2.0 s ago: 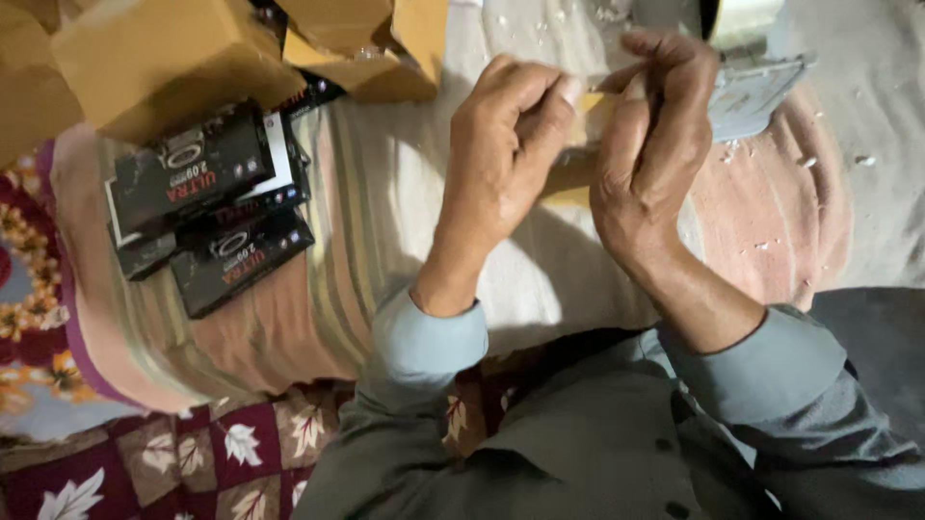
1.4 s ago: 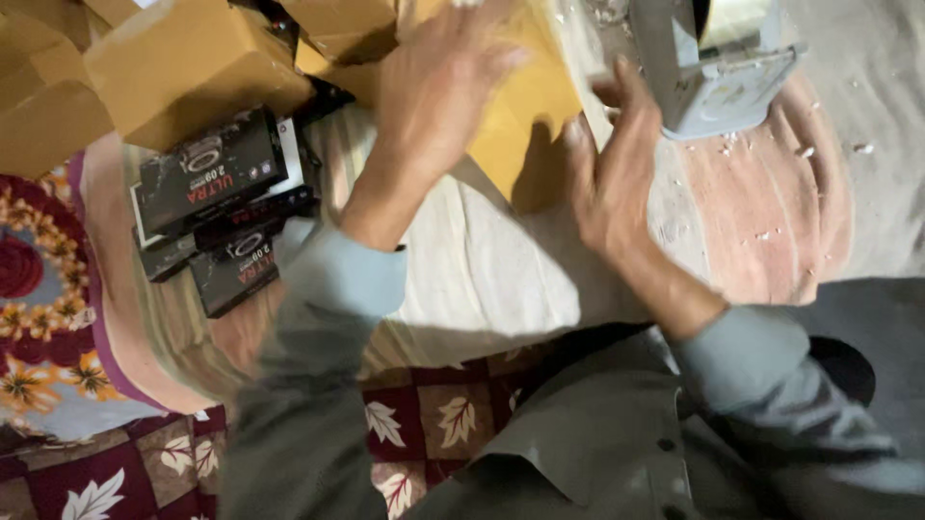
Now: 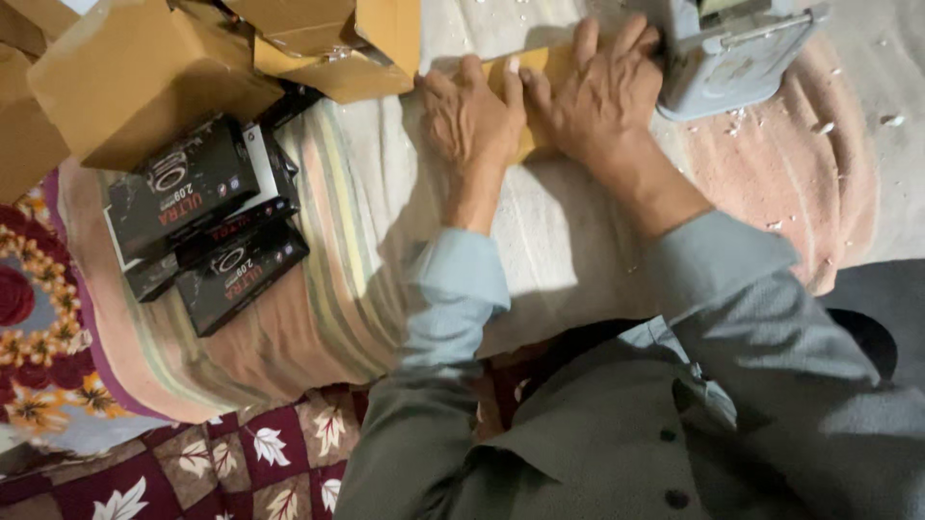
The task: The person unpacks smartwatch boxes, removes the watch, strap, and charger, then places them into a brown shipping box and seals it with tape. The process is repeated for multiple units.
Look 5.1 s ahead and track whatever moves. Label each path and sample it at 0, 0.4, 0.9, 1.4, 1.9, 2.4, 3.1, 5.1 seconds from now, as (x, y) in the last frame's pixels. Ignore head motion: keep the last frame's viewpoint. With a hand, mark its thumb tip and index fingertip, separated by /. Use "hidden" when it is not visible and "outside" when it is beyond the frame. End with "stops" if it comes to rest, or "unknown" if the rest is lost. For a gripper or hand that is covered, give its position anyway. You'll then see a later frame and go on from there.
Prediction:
closed brown shipping box: (532, 101) (533, 98) (530, 105) (511, 129) (535, 134) (537, 107) (533, 98) hidden
left hand: (511, 59)/(474, 58) (500, 52)/(470, 62) (497, 69)/(465, 65) (425, 124)/(430, 125) (509, 151)/(474, 105) (512, 68)/(477, 70) (485, 75)/(434, 63) (473, 115)/(492, 109)
right hand: (530, 68)/(594, 17) (545, 63)/(595, 30) (545, 70)/(591, 47) (593, 80)/(614, 75) (543, 138)/(597, 67) (554, 51)/(582, 28) (584, 49)/(598, 22) outside

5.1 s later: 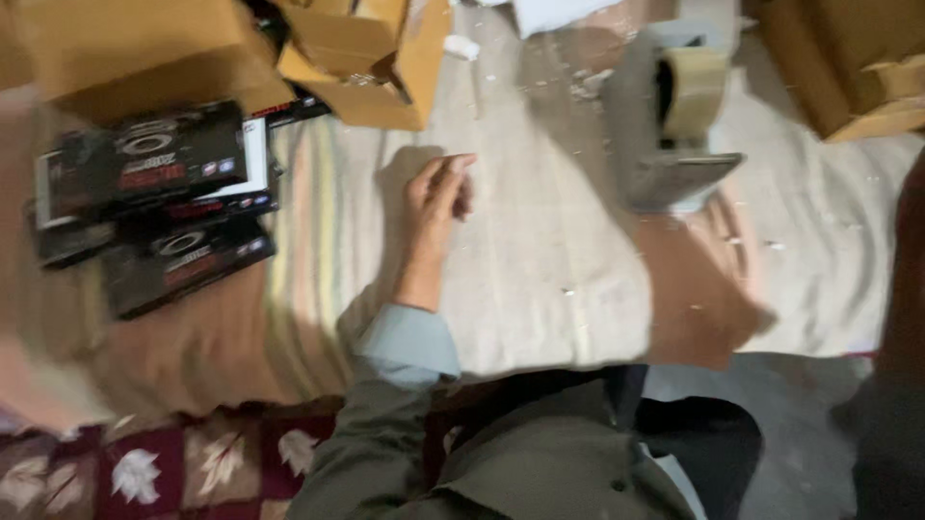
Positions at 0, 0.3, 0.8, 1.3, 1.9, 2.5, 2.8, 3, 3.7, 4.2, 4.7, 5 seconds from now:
black Ultra smartwatch box: (149, 155) (149, 155) (149, 155) (110, 184) (256, 192) (535, 161) (496, 138) (492, 130) (466, 214) (466, 214) (529, 270) (585, 319)
white-backed smartwatch box: (253, 152) (253, 152) (253, 152) (223, 154) (347, 214) (435, 173) (435, 173) (412, 156) (459, 101) (508, 164) (531, 171) (579, 198)
black Ultra smartwatch box: hidden hidden hidden hidden (194, 204) (435, 248) (454, 246) (450, 237) (450, 237) (470, 162) (495, 70) (520, 71)
white-backed smartwatch box: hidden hidden hidden hidden hidden (576, 243) (576, 243) (576, 243) (576, 243) (568, 268) (560, 290) (628, 333)
left hand: (458, 162)/(473, 160) (430, 164)/(436, 161) (178, 182)/(232, 150) (256, 157)/(149, 122) (341, 250)/(315, 201) (432, 248)/(368, 228) (435, 207)/(376, 197) (418, 158)/(375, 153) (437, 112)/(424, 94) (475, 150)/(455, 130) (489, 159)/(492, 137) (471, 196)/(499, 163)
right hand: (811, 155)/(841, 131) (577, 219)/(577, 208) (555, 221)/(553, 209) (564, 222)/(560, 207) (568, 217)/(565, 204) (556, 200)/(567, 179) (524, 170)/(545, 119) (529, 169)/(546, 132) (592, 150)/(558, 157) (555, 216)/(564, 189) (529, 201)/(556, 154) (578, 260)/(620, 163)

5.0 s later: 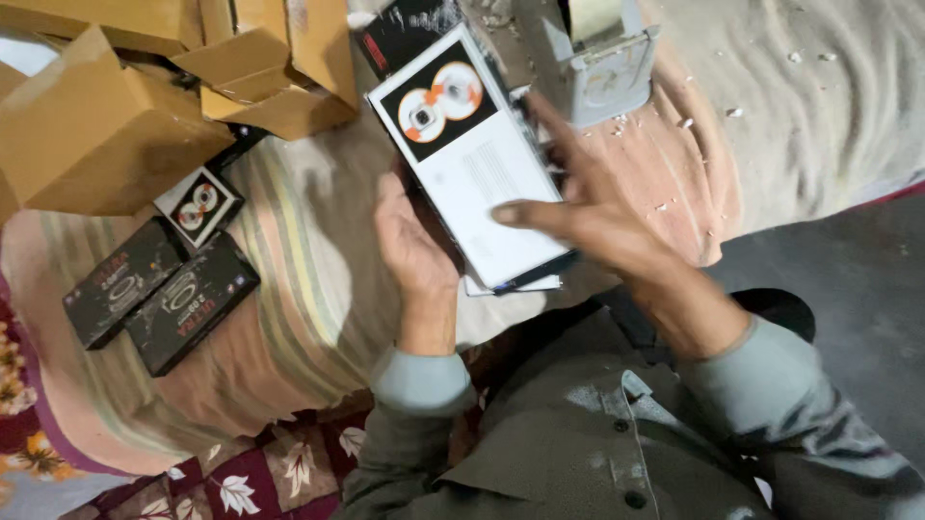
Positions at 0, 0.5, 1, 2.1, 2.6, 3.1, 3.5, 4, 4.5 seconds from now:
black Ultra smartwatch box: (532, 272) (777, 123) (670, 112) (721, 82) stops
white-backed smartwatch box: (465, 156) (800, 38) (675, 44) (731, 22) stops
white-backed smartwatch box: (517, 286) (732, 146) (646, 143) (703, 120) stops
white-backed smartwatch box: (204, 199) (204, 199) (204, 199) (378, 188) (718, 103) (748, 11) stops
open brown cardboard box: (277, 69) (277, 69) (277, 69) (277, 69) (277, 69) (328, 51) (327, 43) (336, 59) (336, 59)
left hand: (392, 178)/(416, 136) (473, 161)/(475, 156) (432, 160)/(430, 152) (438, 212)/(455, 207) (445, 172)/(434, 153) (414, 33)/(338, 12) (401, 20)/(344, 1) outside (490, 252)/(494, 244)
right hand: (508, 215)/(540, 99) (707, 30)/outside (636, 42)/(654, 4) (522, 216)/(521, 164) (721, 145)/(726, 84) (837, 32)/(829, 22) (623, 212)/(613, 198) (606, 205)/(601, 189) (626, 175)/(613, 164)

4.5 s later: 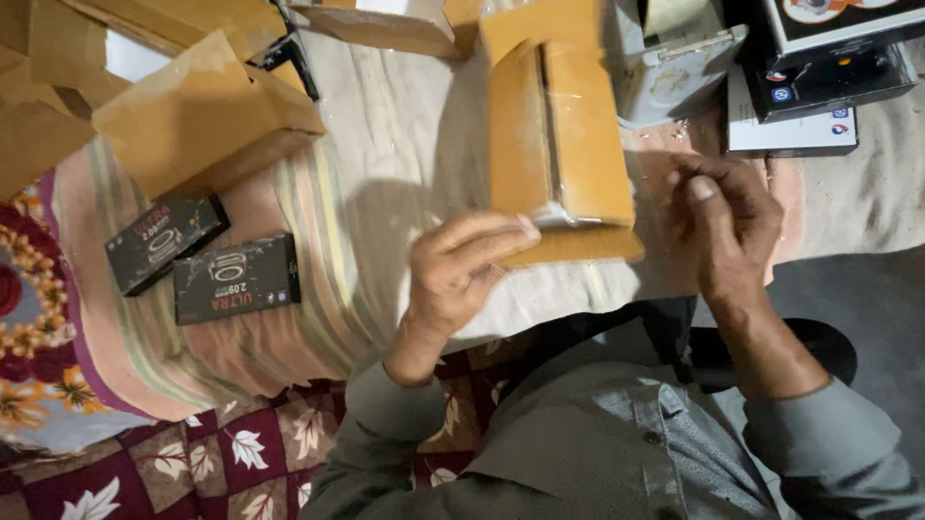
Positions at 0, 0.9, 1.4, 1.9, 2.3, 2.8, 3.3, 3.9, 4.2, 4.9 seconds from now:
white-backed smartwatch box: (841, 14) (841, 14) (841, 14) (841, 14) outside outside (590, 105) (522, 99) (513, 109) (518, 61)
brown shipping box with foam lining: (556, 137) (561, 144) (538, 144) (517, 130) (501, 119) (421, 118) (409, 127) stops
white plastic tray: hidden hidden hidden hidden hidden hidden hidden hidden (588, 98) (638, 66)
watch strap in white sleeve: hidden hidden hidden hidden hidden hidden hidden hidden (534, 147) (546, 119)
white charger cable: hidden hidden hidden hidden hidden hidden hidden hidden (565, 133) (605, 137)
left hand: (531, 239)/(536, 231) (552, 220)/(528, 198) (530, 223)/(549, 125) (552, 199)/(516, 159) (502, 156)/(492, 106) (434, 154)/(420, 110) (621, 153)/(566, 127) (535, 106)/(530, 123) (518, 98)/(517, 109) (517, 129)/(485, 54)
right hand: (690, 177)/(677, 163) (654, 176)/(650, 91) (637, 193)/(628, 125) (818, 86)/(843, 51) (787, 47)/outside outside (626, 195)/(681, 117) (565, 160)/(578, 112) (644, 110)/(628, 109) (697, 135)/(710, 110)

